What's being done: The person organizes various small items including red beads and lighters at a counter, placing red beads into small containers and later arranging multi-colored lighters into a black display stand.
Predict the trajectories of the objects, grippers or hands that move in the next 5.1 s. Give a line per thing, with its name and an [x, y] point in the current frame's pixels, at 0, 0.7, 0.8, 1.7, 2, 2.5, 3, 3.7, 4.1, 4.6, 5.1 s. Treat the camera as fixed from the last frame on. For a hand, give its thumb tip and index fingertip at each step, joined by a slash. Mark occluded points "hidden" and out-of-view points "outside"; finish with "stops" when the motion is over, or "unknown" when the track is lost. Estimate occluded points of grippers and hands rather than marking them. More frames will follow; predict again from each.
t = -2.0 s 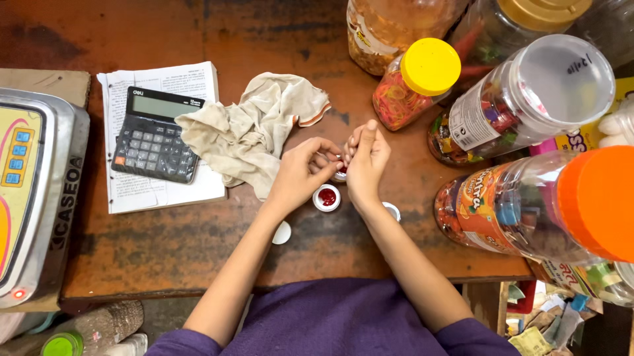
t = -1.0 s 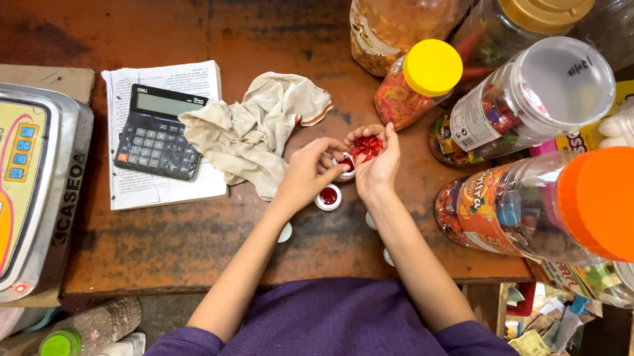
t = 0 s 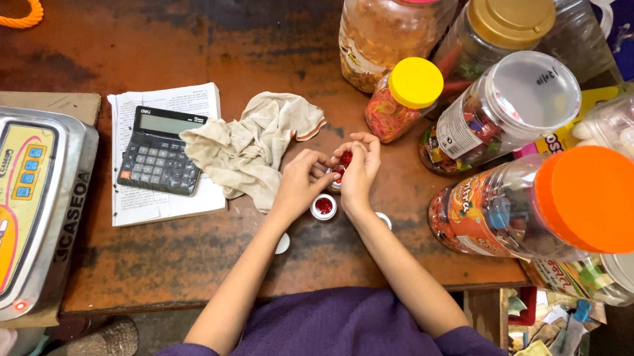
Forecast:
small white bottle with yellow label: [336, 179] [337, 179] [337, 179] [339, 180] [340, 180] [340, 180] [339, 180] [368, 168] [359, 173] [349, 182] [350, 184]
small white bottle with blue label: [324, 207] [324, 207] [324, 207] [324, 207] [324, 207] [324, 207] [324, 207] [324, 207] [324, 207] [324, 207] [315, 189]
handful of red beads: [346, 158] [351, 161] [350, 162] [342, 173] [341, 175] [341, 175] hidden hidden hidden hidden hidden
left hand: [336, 176]/[327, 166] [335, 175]/[329, 162] [334, 176]/[329, 162] [338, 181]/[328, 167] [336, 179]/[325, 160] [332, 183]/[331, 170] [337, 180]/[339, 164] [333, 202]/[337, 200] [348, 164]/[349, 156] [324, 223]/[318, 179] [310, 208]/[310, 170]
right hand: [356, 143]/[354, 138] [365, 142]/[350, 142] [364, 141]/[351, 142] [358, 148]/[347, 154] [359, 150]/[346, 156] [375, 157]/[377, 137] [342, 200]/[338, 163] [357, 178]/[379, 157] [350, 186]/[363, 161] [346, 198]/[351, 169] [362, 172]/[356, 156]

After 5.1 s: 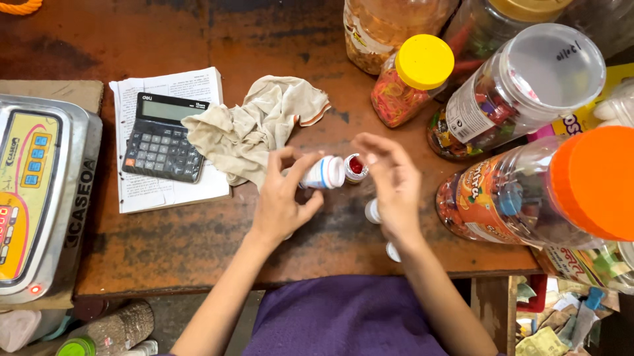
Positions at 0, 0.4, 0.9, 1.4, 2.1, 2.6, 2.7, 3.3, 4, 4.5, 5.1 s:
small white bottle with blue label: [322, 173] [348, 192] [344, 194] [328, 194] [295, 187] [301, 182] [307, 181] [315, 178] [315, 176] [321, 186] [321, 187]
left hand: [317, 193]/[317, 154] [340, 207]/[352, 168] [361, 245]/[343, 180] [336, 215]/[338, 172] [277, 179]/[301, 164] [291, 176]/[305, 161] [304, 178]/[311, 158] [313, 173]/[316, 157] [314, 172]/[312, 157] [323, 192]/[318, 158] [327, 198]/[318, 162]
right hand: [370, 156]/[365, 140] [350, 167]/[333, 166] [344, 171]/[329, 173] [342, 174]/[324, 175] [346, 173]/[335, 180] [324, 212]/[319, 193] [320, 215]/[315, 205] [312, 200]/[310, 201] [322, 192]/[319, 194] [340, 188]/[321, 182] [334, 180]/[315, 177]

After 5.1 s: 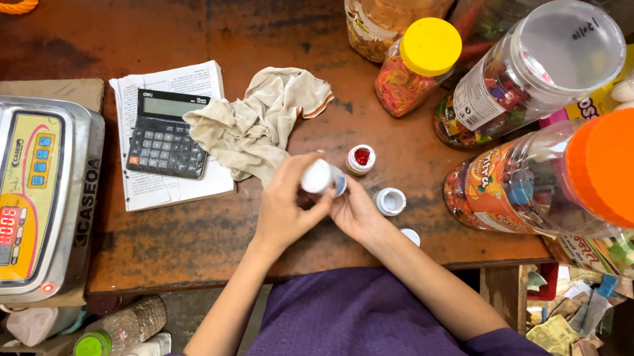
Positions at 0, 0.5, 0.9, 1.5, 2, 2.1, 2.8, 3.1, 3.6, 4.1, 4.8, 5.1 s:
small white bottle with blue label: [323, 179] [294, 172] [299, 174] [330, 190] [330, 189] [329, 189] [316, 170] [332, 190] [288, 166] [300, 174] [298, 169] [305, 167]
handful of red beads: hidden [331, 193] [329, 193] hidden hidden hidden hidden hidden [335, 188] [350, 171] [376, 141] [372, 146]
left hand: [329, 190]/[319, 154] [274, 162]/[305, 156] [289, 166]/[301, 152] [331, 194]/[331, 162] [332, 192]/[334, 165] [331, 193]/[333, 165] [320, 182]/[318, 142] [334, 213]/[348, 175] [265, 160]/[294, 145] [278, 168]/[309, 155] [277, 164]/[306, 151] [290, 166]/[301, 153]
right hand: [337, 171]/[318, 169] [333, 181]/[317, 174] [331, 178]/[315, 174] [322, 186]/[313, 176] [322, 183]/[316, 176] [322, 184]/[315, 177] [337, 172]/[318, 165] [342, 171]/[324, 170] [340, 168]/[327, 173] [410, 120]/[397, 146] [396, 112]/[377, 134] [393, 113]/[371, 139]

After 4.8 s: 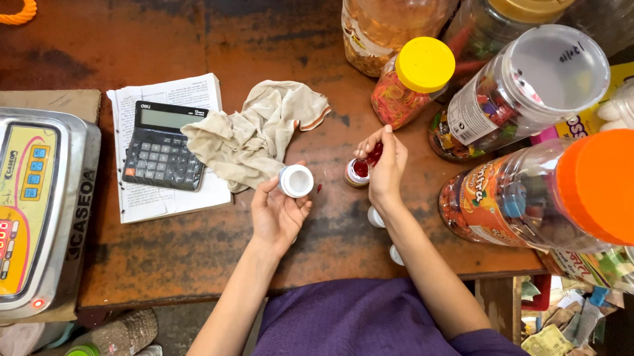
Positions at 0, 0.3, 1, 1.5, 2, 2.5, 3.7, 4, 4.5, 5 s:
small white bottle with yellow label: [358, 173] [358, 173] [358, 173] [356, 175] [366, 186] stops
small white bottle with blue label: [295, 181] [302, 180] [305, 164] [296, 152] stops
handful of red beads: [372, 155] [369, 160] [357, 171] hidden hidden hidden hidden hidden hidden hidden
left hand: [275, 177]/[303, 164] [287, 179]/[298, 166] [308, 173]/[299, 154] [304, 166]/[285, 139] [316, 189]/[320, 180] [323, 194]/[326, 186] [337, 198]/[337, 192] [340, 183]/[334, 180] [364, 174]/[360, 174] [358, 180]/[360, 173]
right hand: [392, 127]/[373, 149] [389, 128]/[367, 153] [401, 128]/[368, 147] [356, 190]/[355, 162] [356, 156]/[358, 145] [355, 145]/[354, 138] [376, 185]/[380, 176] [374, 192]/[376, 173] [379, 188]/[377, 172] [387, 183]/[386, 172]

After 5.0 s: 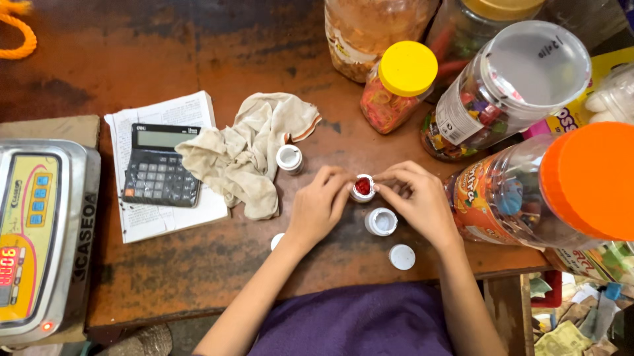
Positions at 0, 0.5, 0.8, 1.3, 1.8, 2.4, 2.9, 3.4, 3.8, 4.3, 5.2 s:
small white bottle with yellow label: [363, 189] [366, 184] [367, 183] [360, 179] [361, 180] [360, 179] [344, 192] [359, 205] [360, 213] [358, 213] [355, 192]
white bottle cap: [277, 242] [277, 242] [277, 242] [279, 245] [281, 247] [341, 186] [325, 191] [331, 203] [330, 210] [332, 223] [326, 201]
left hand: [350, 186]/[352, 179] [365, 200]/[352, 170] [355, 195]/[348, 168] [326, 189]/[318, 168] [290, 260]/[284, 231] [358, 194]/[335, 164] [341, 200]/[322, 173] [341, 206]/[325, 195] [339, 217]/[327, 195] [341, 241]/[335, 203] [334, 213]/[327, 191]
right hand: [378, 188]/[378, 177] [370, 200]/[372, 175] [370, 197]/[374, 178] [363, 193]/[364, 173] [366, 202]/[362, 166] [345, 199]/[359, 162] [335, 209]/[338, 172] [334, 227]/[351, 180] [359, 204]/[358, 188] [360, 179]/[351, 197] [367, 185]/[357, 182]

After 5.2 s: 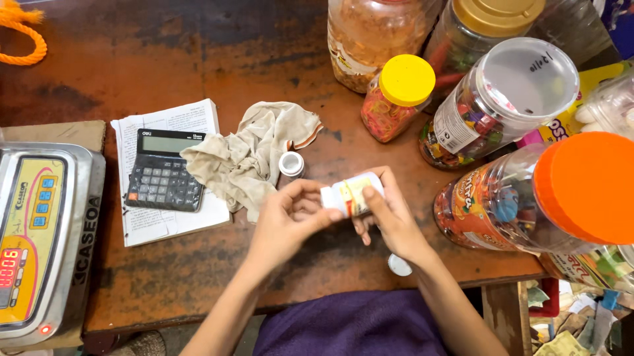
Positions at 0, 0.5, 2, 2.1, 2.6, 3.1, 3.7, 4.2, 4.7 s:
small white bottle with yellow label: [357, 195] [354, 197] [358, 195] [361, 199] [351, 199] [456, 178] [458, 227] [451, 234] [445, 228]
white bottle cap: [329, 201] [322, 193] [329, 190] [331, 193] [326, 203] [331, 217] hidden hidden hidden
left hand: [336, 214]/[330, 194] [332, 202]/[320, 186] [340, 202]/[327, 175] [341, 208]/[327, 179] [338, 226]/[329, 184] [340, 230]/[328, 205] [341, 196]/[348, 184] [375, 184]/[368, 179] [409, 165]/[402, 160]
right hand: [368, 187]/[359, 185] [372, 197]/[362, 183] [366, 208]/[372, 178] [367, 211]/[374, 182] [375, 185]/[352, 192] [483, 183]/[443, 171] [483, 216]/[435, 213] [469, 225]/[431, 220] [462, 223]/[426, 214]

